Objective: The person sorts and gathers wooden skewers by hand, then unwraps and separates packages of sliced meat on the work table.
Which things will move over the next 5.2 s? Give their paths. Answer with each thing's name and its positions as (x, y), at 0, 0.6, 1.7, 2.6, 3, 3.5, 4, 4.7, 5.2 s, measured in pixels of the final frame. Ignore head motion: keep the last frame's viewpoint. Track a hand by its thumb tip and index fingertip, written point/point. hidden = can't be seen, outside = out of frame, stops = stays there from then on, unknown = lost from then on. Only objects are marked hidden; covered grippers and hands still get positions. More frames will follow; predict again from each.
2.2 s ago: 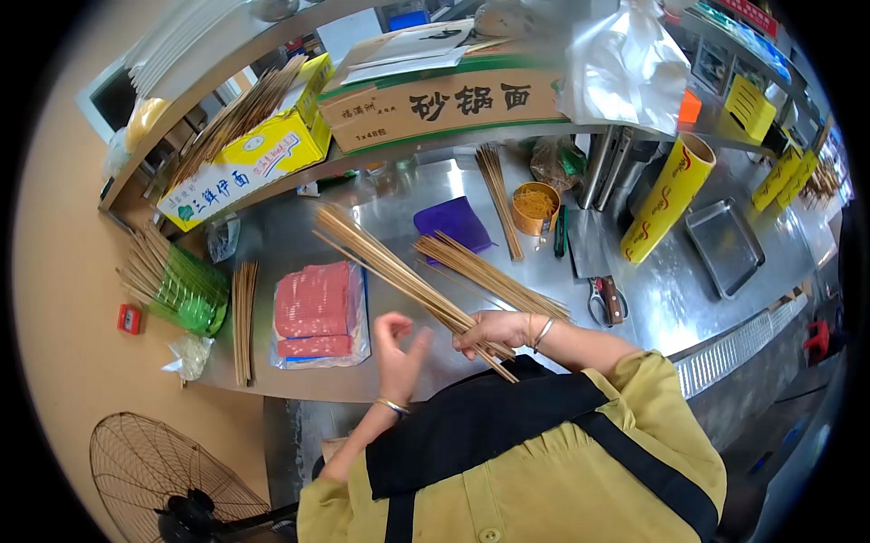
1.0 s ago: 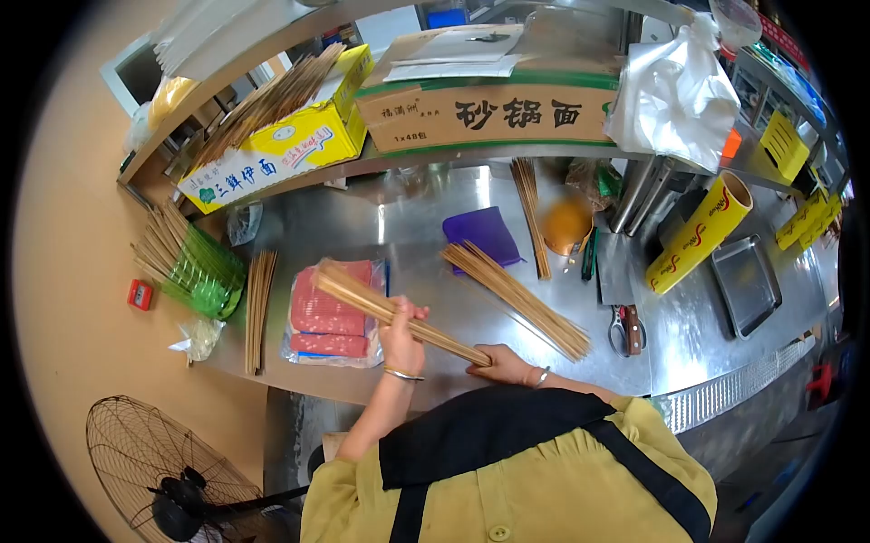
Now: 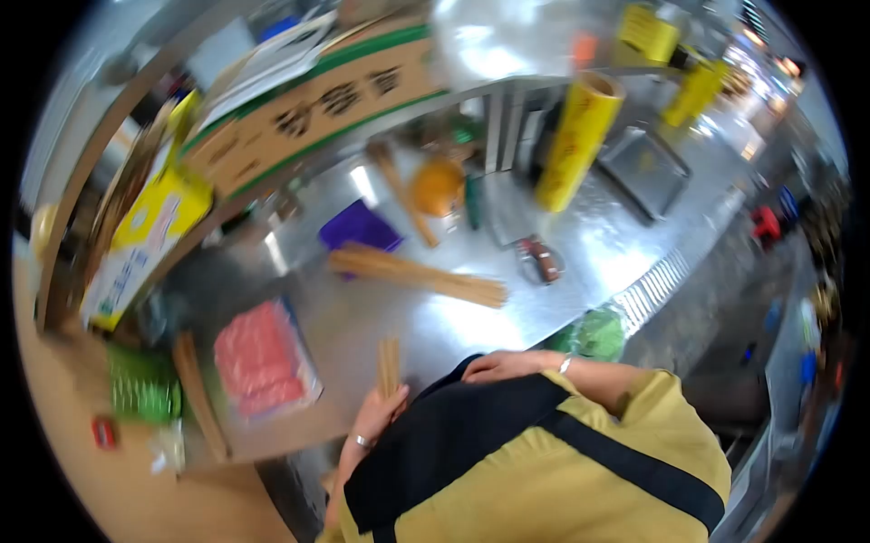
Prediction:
bundle of wooden skewers: (389, 373) (466, 348) (345, 352) (312, 350) (305, 363) (333, 388) (312, 375) (301, 373) (303, 388)
left hand: (407, 389)/(402, 400) (464, 365)/(468, 376) (360, 370)/(361, 372) (333, 371)/(331, 359) (341, 380)/(340, 363) (345, 389)/(344, 369) (327, 378)/(323, 361) (319, 391)/(310, 371) (313, 398)/(299, 383)
right hand: (470, 382)/(468, 383) (451, 381)/(448, 381) (434, 195)/(438, 191) (351, 314)/(350, 315) (318, 369)/(320, 376) (350, 377)/(337, 360) (329, 395)/(343, 401) (314, 436)/(293, 418) (313, 322)/(288, 326)

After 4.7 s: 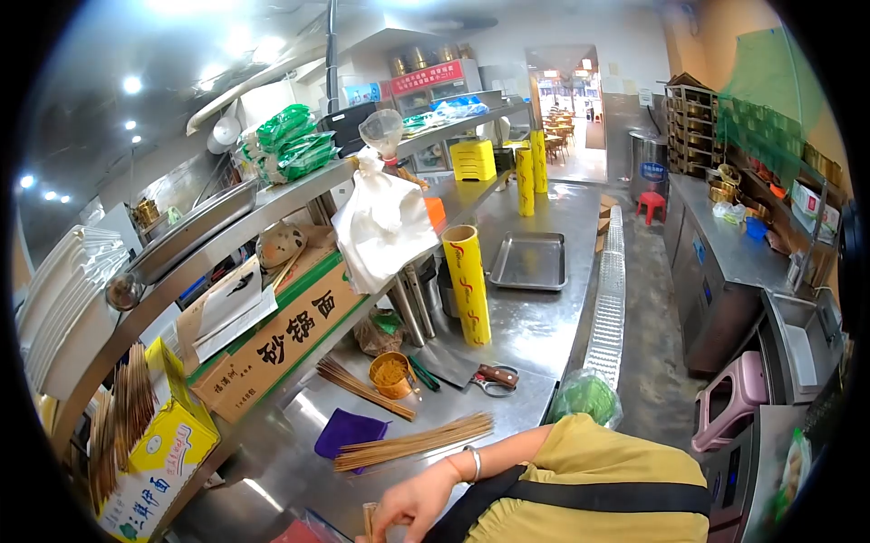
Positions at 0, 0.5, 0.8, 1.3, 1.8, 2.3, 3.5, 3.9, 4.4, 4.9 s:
bundle of wooden skewers: (371, 521) (380, 524) (383, 534) (394, 521) outside outside outside outside stops
bundle of wooden skewers: (415, 443) (415, 443) (415, 443) (415, 443) (415, 443) (415, 443) (396, 449) (394, 449) (366, 431) (350, 490)
left hand: outside/(373, 539) outside/(371, 539) outside/(374, 542) (371, 536)/(360, 526) (387, 524)/(384, 513) outside outside outside outside (391, 488)/(376, 471)
right hand: outside (363, 472)/(343, 489) outside/(373, 537) (431, 512)/(423, 503) (427, 524)/(418, 518) (432, 514)/(430, 512) (433, 451)/(415, 436) (431, 449)/(426, 443) (397, 472)/(393, 459) (403, 512)/(394, 505)

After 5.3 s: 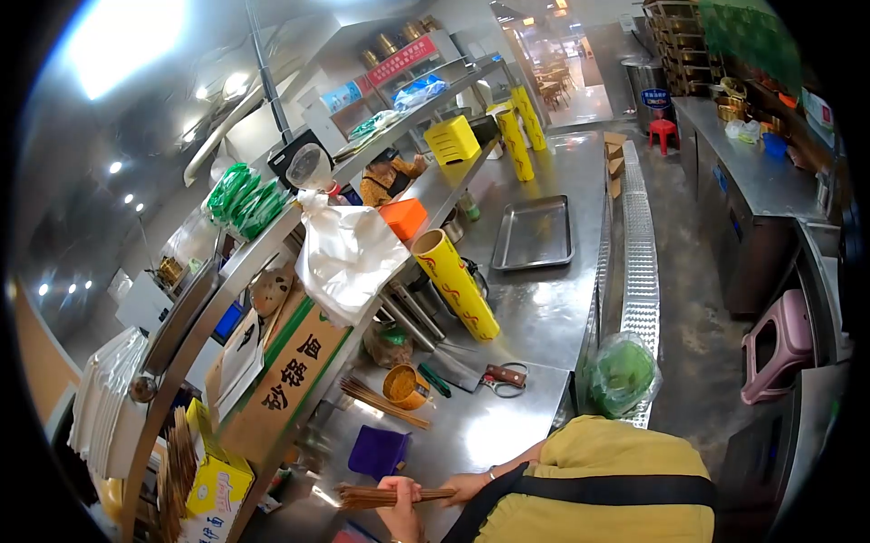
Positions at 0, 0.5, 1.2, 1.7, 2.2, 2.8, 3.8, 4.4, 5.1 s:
bundle of wooden skewers: (394, 497) (380, 492) (439, 477) (450, 471) (449, 475) (438, 475) (484, 506) (434, 487) (466, 519)
left hand: (406, 479)/(407, 481) (411, 482)/(415, 477) (446, 464)/(456, 465) (447, 459)/(458, 457) (450, 459)/(458, 458) (449, 445)/(440, 449) (483, 454)/(470, 463) (444, 458)/(434, 461) (459, 483)/(446, 476)
right hand: (441, 507)/(445, 504) (466, 467)/(467, 461) (408, 412)/(410, 415) (396, 384)/(397, 385) (392, 365)/(391, 367) (442, 430)/(439, 433) (472, 433)/(454, 433) (441, 417)/(450, 428) (420, 415)/(414, 442)

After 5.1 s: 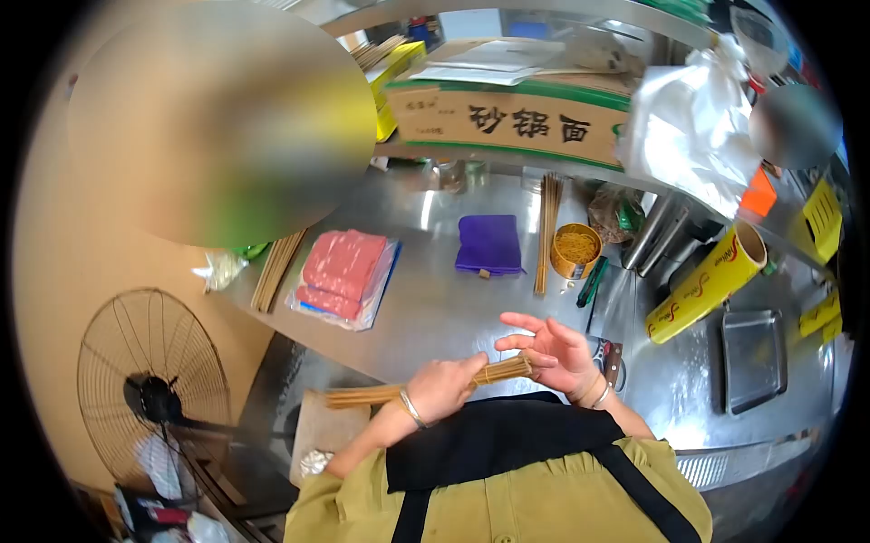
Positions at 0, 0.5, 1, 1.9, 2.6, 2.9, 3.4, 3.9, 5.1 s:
bundle of wooden skewers: (428, 386) (370, 368) (329, 320) (275, 273) stops
marbled meat slice: hidden hidden hidden hidden (287, 264) (271, 255) (246, 240) (251, 242) (244, 245)
left hand: (470, 378)/(475, 361) (433, 378)/(436, 369) (322, 326)/(324, 319) (304, 278)/(300, 272) (303, 279)/(300, 275) (305, 282)/(304, 278) (306, 291)/(305, 286) (307, 299)/(306, 291) (277, 282)/(277, 280)
right hand: (547, 317)/(510, 318) (437, 386)/(425, 343) (347, 365)/(347, 353) (449, 349)/(447, 351) (451, 350)/(449, 353) (446, 349)/(444, 352) (448, 345)/(447, 348) (343, 280)/(331, 266) (338, 300)/(341, 297)

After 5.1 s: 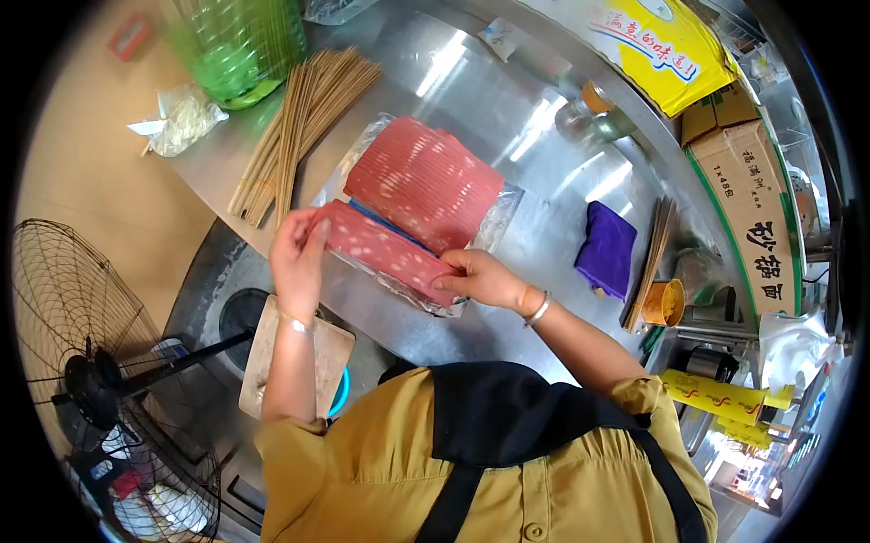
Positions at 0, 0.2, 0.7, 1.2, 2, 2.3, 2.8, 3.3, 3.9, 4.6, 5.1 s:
marbled meat slice: (385, 250) (390, 248) (402, 251) (445, 266) stops
left hand: (326, 222)/(325, 216) (335, 212)/(335, 208) (337, 213)/(331, 204) (356, 183)/(347, 171) (359, 187)/(355, 177) (363, 185)/(359, 174) (383, 193)/(381, 173) (458, 256)/(455, 228) (449, 250)/(444, 247) (467, 163)/(468, 150) (377, 211)/(379, 186)
right hand: (441, 285)/(443, 276) (427, 277)/(436, 270) (435, 279)/(436, 253) (461, 283)/(464, 260) (462, 265)/(466, 247) (464, 263)/(466, 249) (467, 273)/(462, 264) (472, 275)/(466, 265) stops

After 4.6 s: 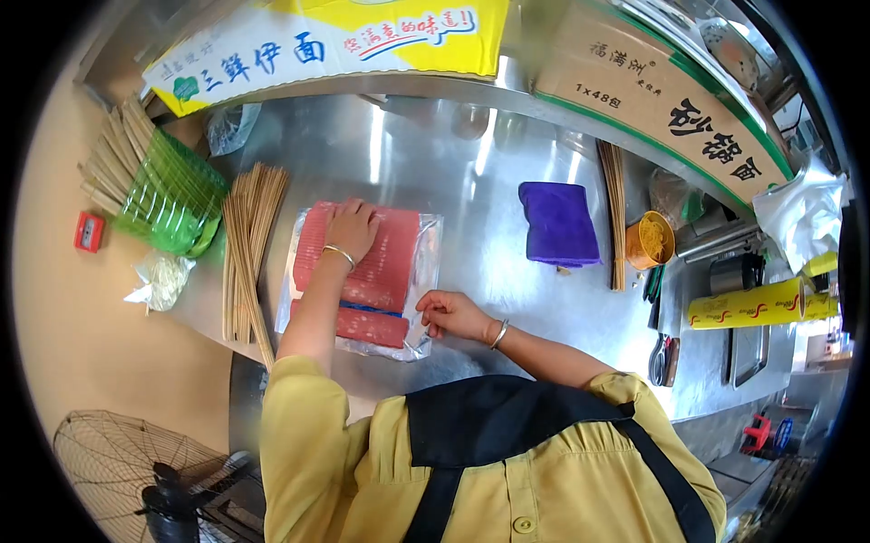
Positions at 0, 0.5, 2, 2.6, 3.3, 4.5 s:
large stack of sliced meat: (362, 257) (362, 257) (349, 249) (328, 188) (340, 247) (307, 268)
marbled meat slice: hidden hidden hidden (322, 301) (322, 301) (311, 327)
left hand: (373, 223)/(370, 211) (314, 302)/(306, 283) (306, 237)/(305, 223) (277, 208)/(272, 173) (303, 247)/(289, 228) (299, 336)/(289, 327)
right hand: (427, 316)/(419, 313) (425, 315)/(418, 312) (397, 255)/(401, 247) (396, 215)/(400, 188) (403, 264)/(386, 244) (355, 343)/(332, 310)

